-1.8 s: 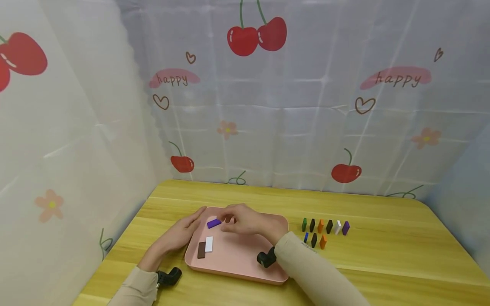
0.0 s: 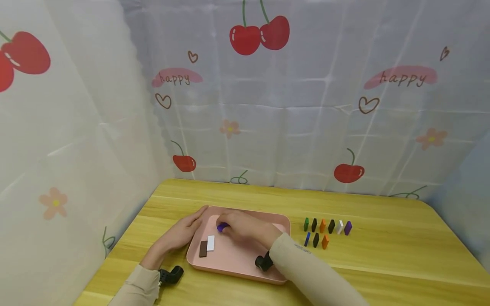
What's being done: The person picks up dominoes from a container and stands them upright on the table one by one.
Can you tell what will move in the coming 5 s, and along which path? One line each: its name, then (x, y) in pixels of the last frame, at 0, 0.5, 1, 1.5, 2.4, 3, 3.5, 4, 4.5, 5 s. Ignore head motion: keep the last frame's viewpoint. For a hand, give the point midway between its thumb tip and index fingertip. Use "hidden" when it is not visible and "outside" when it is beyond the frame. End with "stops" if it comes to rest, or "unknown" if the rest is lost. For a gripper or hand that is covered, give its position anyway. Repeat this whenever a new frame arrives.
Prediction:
purple domino: (221, 227) (227, 235) (232, 238) (246, 244) (282, 252) (307, 259) (329, 265) (337, 251) (337, 243) (336, 242)
right hand: (221, 229) (229, 238) (233, 240) (247, 246) (282, 252) (307, 258) (329, 261) (337, 248) (337, 241) (337, 240)

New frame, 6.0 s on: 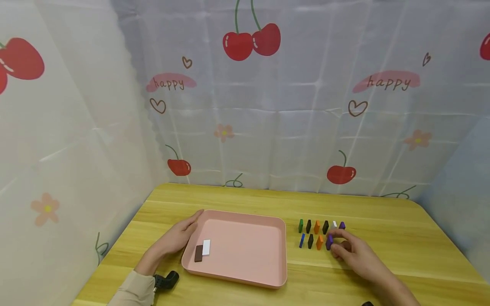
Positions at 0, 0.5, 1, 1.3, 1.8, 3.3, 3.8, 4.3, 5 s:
white domino: (206, 247) (206, 247) (206, 247) (206, 247) (206, 247) (208, 246) (211, 248) (217, 247) (217, 247)
right hand: (331, 239) (334, 231) (304, 234) (274, 231) (244, 231) (205, 252) (212, 251) (220, 247) (214, 248)

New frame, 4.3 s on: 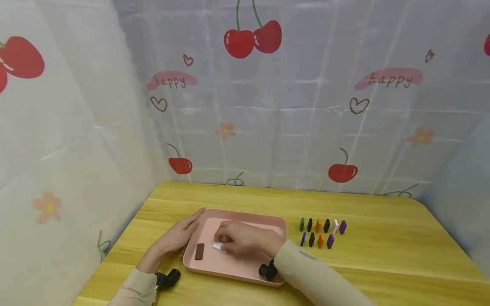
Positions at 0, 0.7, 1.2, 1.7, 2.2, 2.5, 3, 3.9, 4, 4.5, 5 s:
white domino: (218, 246) (218, 245) (221, 239) (236, 241) (263, 246) (273, 248) (295, 250) (330, 259) (334, 259) (343, 251) (340, 242)
right hand: (221, 245) (216, 246) (221, 242) (237, 244) (262, 249) (273, 250) (294, 251) (328, 254) (332, 254) (342, 246) (338, 237)

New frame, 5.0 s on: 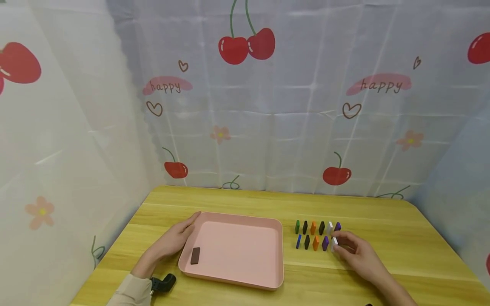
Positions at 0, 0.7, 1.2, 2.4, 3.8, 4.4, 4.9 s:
right hand: (333, 239) (333, 238) (333, 238) (314, 247) (241, 241) (221, 240) (204, 247)

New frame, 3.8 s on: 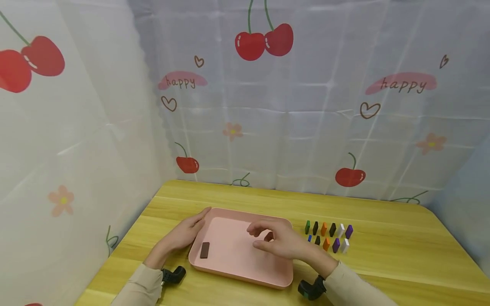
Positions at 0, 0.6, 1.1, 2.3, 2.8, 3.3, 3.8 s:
brown domino: (204, 250) (204, 250) (204, 250) (208, 251) (213, 249) (227, 244) (248, 240)
right hand: (252, 239) (232, 236) (214, 243) (207, 260) (215, 255) (228, 249) (248, 244)

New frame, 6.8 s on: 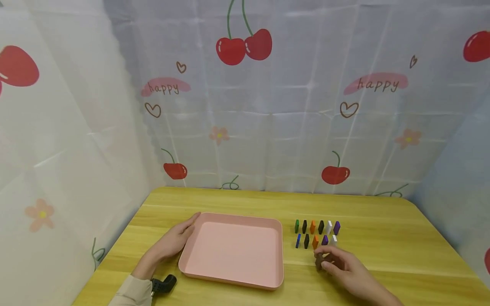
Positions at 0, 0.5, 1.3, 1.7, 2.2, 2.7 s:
brown domino: (318, 262) (337, 258) (343, 245) (342, 242) stops
right hand: (320, 256) (338, 252) (345, 241) (343, 238) stops

